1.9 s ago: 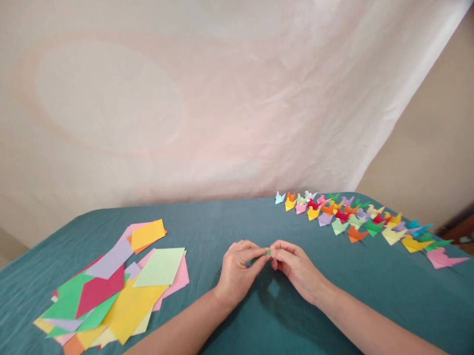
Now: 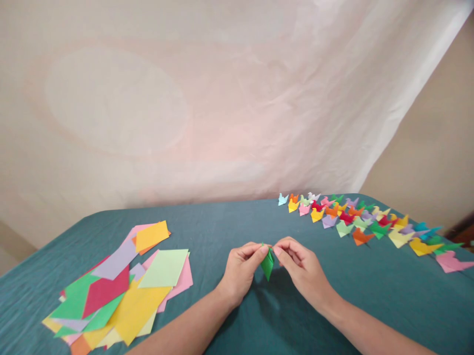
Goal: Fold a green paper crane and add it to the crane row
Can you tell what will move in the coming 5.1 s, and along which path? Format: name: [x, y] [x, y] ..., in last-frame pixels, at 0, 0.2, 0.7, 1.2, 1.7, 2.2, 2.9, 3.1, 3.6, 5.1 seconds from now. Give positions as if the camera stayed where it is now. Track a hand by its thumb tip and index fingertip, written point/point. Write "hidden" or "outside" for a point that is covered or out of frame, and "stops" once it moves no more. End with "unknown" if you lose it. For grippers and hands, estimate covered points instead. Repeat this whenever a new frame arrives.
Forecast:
green paper crane: [267, 262] [268, 265] [272, 264] [271, 265] [269, 261] [267, 254] [268, 252] [266, 254] [263, 261] [258, 261]
left hand: [268, 249]/[276, 254] [269, 251]/[275, 255] [271, 256]/[276, 249] [271, 255]/[271, 247] [270, 257]/[265, 236] [266, 252]/[261, 235] [266, 254]/[257, 232] [264, 253]/[259, 234] [256, 257]/[257, 236] [253, 269]/[256, 269]
right hand: [278, 250]/[275, 257] [275, 252]/[275, 259] [277, 249]/[275, 256] [275, 250]/[272, 256] [274, 249]/[273, 257] [271, 255]/[279, 268] [272, 253]/[274, 262] [274, 252]/[274, 261] [270, 259]/[273, 264] [270, 268]/[256, 265]

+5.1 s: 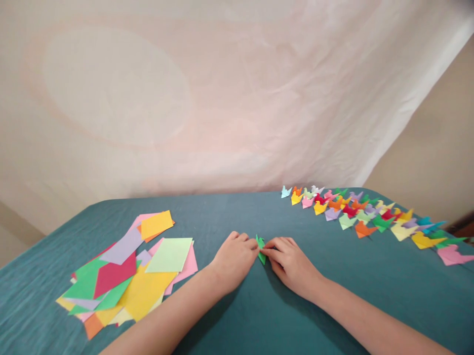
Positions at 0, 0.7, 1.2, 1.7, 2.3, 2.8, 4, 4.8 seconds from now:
left hand: [256, 257]/[259, 257] [251, 261]/[263, 254] [255, 264]/[264, 260] [257, 256]/[262, 256] [259, 256]/[263, 255] [259, 249]/[263, 250] [259, 250]/[263, 240] [270, 276]/[272, 253]
right hand: [273, 257]/[259, 253] [277, 273]/[261, 270] [271, 257]/[264, 256] [269, 256]/[264, 256] [271, 254]/[265, 256] [268, 249]/[268, 255] [268, 246]/[270, 251] [269, 245]/[268, 247]

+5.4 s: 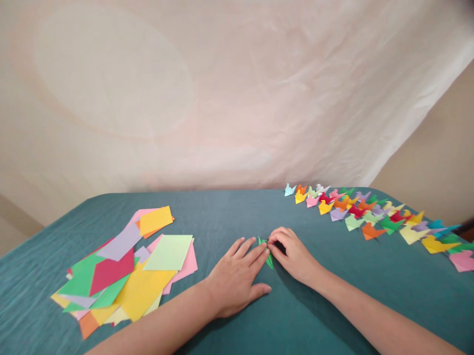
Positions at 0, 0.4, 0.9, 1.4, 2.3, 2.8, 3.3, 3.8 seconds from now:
right hand: [272, 245]/[271, 249] [273, 246]/[271, 249] [283, 254]/[270, 253] [283, 262]/[270, 257] [281, 264]/[265, 257] [285, 260]/[267, 259] [277, 262]/[266, 256] [273, 263]/[264, 254]

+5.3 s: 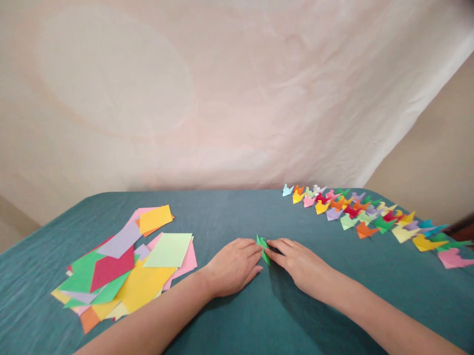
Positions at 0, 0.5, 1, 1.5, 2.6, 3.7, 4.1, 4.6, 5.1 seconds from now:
left hand: [264, 270]/[265, 256] [266, 274]/[268, 256] [265, 270]/[265, 255] [264, 269]/[265, 253] [263, 267]/[266, 257] [256, 252]/[260, 245] [256, 254]/[255, 227] [257, 244]/[254, 231] [260, 255]/[262, 244]
right hand: [282, 258]/[263, 252] [283, 261]/[265, 251] [284, 257]/[266, 252] [274, 256]/[265, 250] [265, 245]/[262, 244] [266, 250]/[269, 247] [267, 251]/[267, 250] [263, 256]/[263, 253] [273, 251]/[268, 254]

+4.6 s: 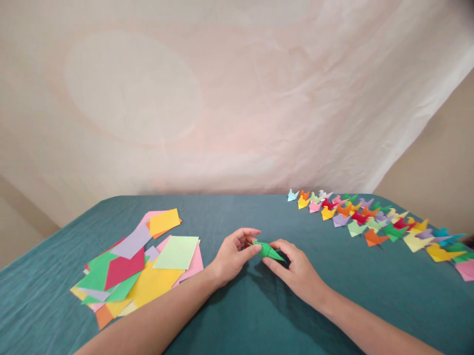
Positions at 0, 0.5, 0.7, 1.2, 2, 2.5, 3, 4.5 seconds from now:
left hand: [262, 248]/[259, 235] [266, 259]/[268, 249] [265, 263]/[269, 254] [263, 264]/[264, 265] [265, 257]/[262, 259] [263, 264]/[273, 257] [269, 278]/[273, 254] [274, 298]/[274, 257]
right hand: [268, 260]/[269, 257] [278, 256]/[273, 259] [277, 257]/[275, 262] [273, 264]/[272, 269] [273, 256]/[273, 262] [274, 255]/[274, 260] [274, 256]/[273, 258] [278, 269]/[267, 264]

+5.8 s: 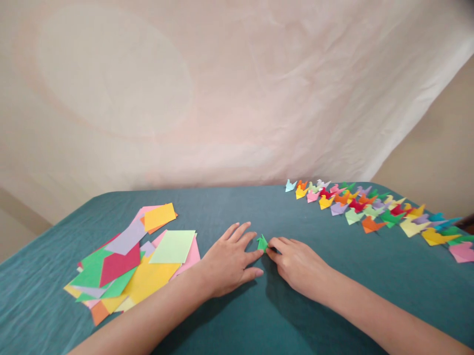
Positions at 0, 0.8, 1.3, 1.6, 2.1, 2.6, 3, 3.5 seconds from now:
right hand: [276, 259]/[268, 256] [285, 258]/[267, 252] [286, 258]/[265, 253] [283, 256]/[261, 248] [275, 250]/[262, 242] [286, 255]/[263, 248] [284, 256]/[265, 254] [290, 254]/[268, 255]

